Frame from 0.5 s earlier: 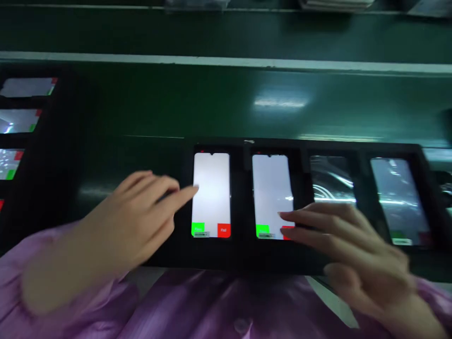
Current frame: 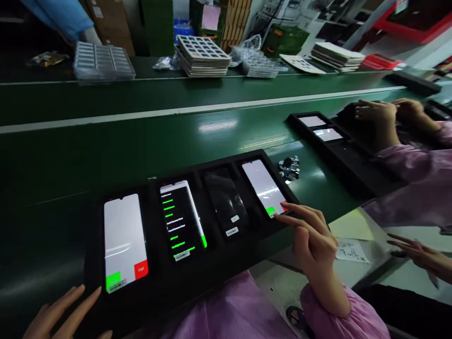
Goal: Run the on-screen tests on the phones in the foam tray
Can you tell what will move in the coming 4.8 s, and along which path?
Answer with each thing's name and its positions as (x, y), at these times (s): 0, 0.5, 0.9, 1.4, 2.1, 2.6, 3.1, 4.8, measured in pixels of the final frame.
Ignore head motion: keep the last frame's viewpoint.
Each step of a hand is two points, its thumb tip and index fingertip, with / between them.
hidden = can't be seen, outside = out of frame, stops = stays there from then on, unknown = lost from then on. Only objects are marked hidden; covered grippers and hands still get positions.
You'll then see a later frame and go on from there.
right hand: (295, 224)/(275, 218) (294, 190)/(287, 174) (278, 188)/(269, 178) unknown

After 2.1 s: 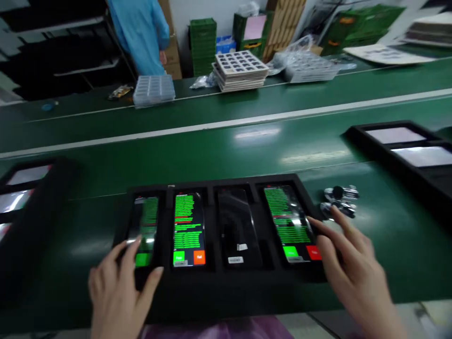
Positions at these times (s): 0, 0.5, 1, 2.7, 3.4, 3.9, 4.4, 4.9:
black smartphone: (291, 222) (291, 222) (291, 222) (291, 222) (282, 218) (280, 217) (198, 225) (191, 224)
left hand: (151, 267)/(136, 243) (168, 265)/(166, 243) (186, 226)/(178, 211) (119, 243)/(111, 226) (127, 239)/(129, 223) (115, 248)/(118, 225) (126, 266)/(122, 246) (115, 279)/(114, 256)

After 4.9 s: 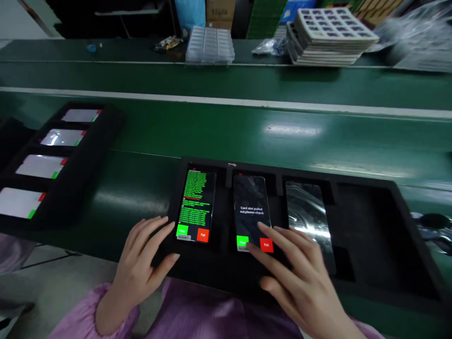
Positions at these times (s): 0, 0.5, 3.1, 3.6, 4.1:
left hand: (171, 247)/(173, 225) (192, 226)/(194, 204) (195, 254)/(190, 220) (191, 249)/(189, 222) (190, 238)/(189, 212)
right hand: (260, 273)/(251, 248) (262, 225)/(256, 210) unknown

